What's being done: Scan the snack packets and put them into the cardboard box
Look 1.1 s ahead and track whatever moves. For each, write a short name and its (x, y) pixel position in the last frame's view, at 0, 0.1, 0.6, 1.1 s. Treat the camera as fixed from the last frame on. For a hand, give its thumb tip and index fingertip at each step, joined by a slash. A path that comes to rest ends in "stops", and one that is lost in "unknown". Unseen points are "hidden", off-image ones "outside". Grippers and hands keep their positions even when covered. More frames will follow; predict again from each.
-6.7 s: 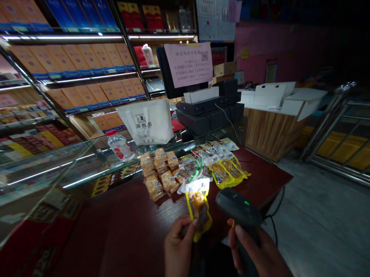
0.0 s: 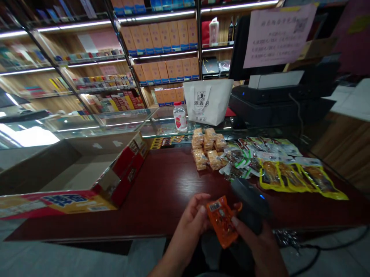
dark handheld barcode scanner: (251, 202) (255, 201) (260, 202) (249, 207)
small orange snack packet: (222, 221) (224, 214) (218, 194) (215, 188)
left hand: (209, 205)/(212, 202) (221, 219)/(219, 212) (220, 203)/(212, 207) (212, 198)/(211, 204)
right hand: (233, 214)/(235, 208) (235, 211)/(238, 205) (243, 212)/(240, 212) (248, 221)/(236, 238)

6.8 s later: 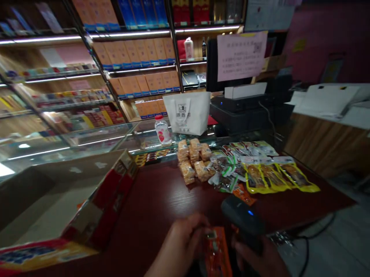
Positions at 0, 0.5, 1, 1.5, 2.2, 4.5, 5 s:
dark handheld barcode scanner: (244, 219) (265, 210) (274, 204) (260, 219) (259, 220) hidden hidden
small orange snack packet: (216, 251) (244, 237) (239, 219) (219, 195) (220, 197) hidden (226, 205)
small orange snack packet: hidden hidden hidden hidden hidden (93, 208) (68, 179)
left hand: (209, 230)/(208, 242) (239, 241)/(237, 242) (242, 233)/(235, 233) (221, 206)/(214, 209) (221, 208)/(213, 210) (95, 205)/(94, 205) (78, 187)/(74, 188)
right hand: (234, 238)/(234, 238) (250, 224)/(249, 216) (256, 213)/(254, 214) (261, 234)/(251, 251) (260, 233)/(249, 248) unknown

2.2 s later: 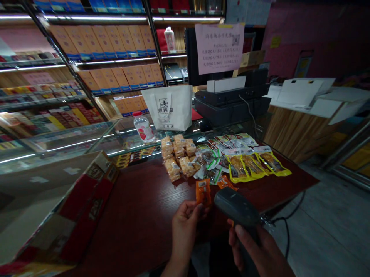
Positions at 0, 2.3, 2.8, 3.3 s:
small orange snack packet: (203, 192) hidden (210, 199) hidden
small orange snack packet: hidden (64, 223) (20, 195) (189, 220)
left hand: (204, 203)/(197, 206) (66, 219)/(65, 219) (34, 203)/(31, 204) (192, 246)/(188, 213)

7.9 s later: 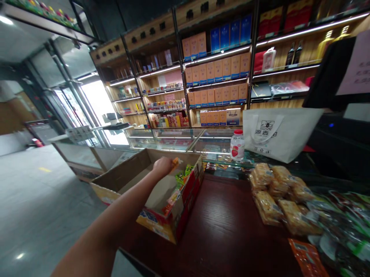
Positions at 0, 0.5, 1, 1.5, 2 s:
small orange snack packet: (175, 162) (269, 244) outside outside outside
left hand: (175, 164)/(174, 167) (251, 247)/(257, 246) outside outside outside

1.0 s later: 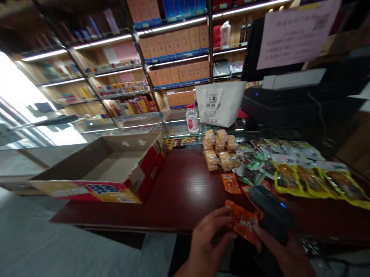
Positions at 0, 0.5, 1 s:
dark handheld barcode scanner: (272, 210) (279, 216) (283, 206)
small orange snack packet: (243, 222) (245, 225) (249, 232)
left hand: (234, 235)/(234, 220) (234, 215)/(234, 209) (243, 234)/(233, 234)
right hand: (256, 225)/(258, 226) (260, 230)/(260, 227) (268, 217)/(268, 220)

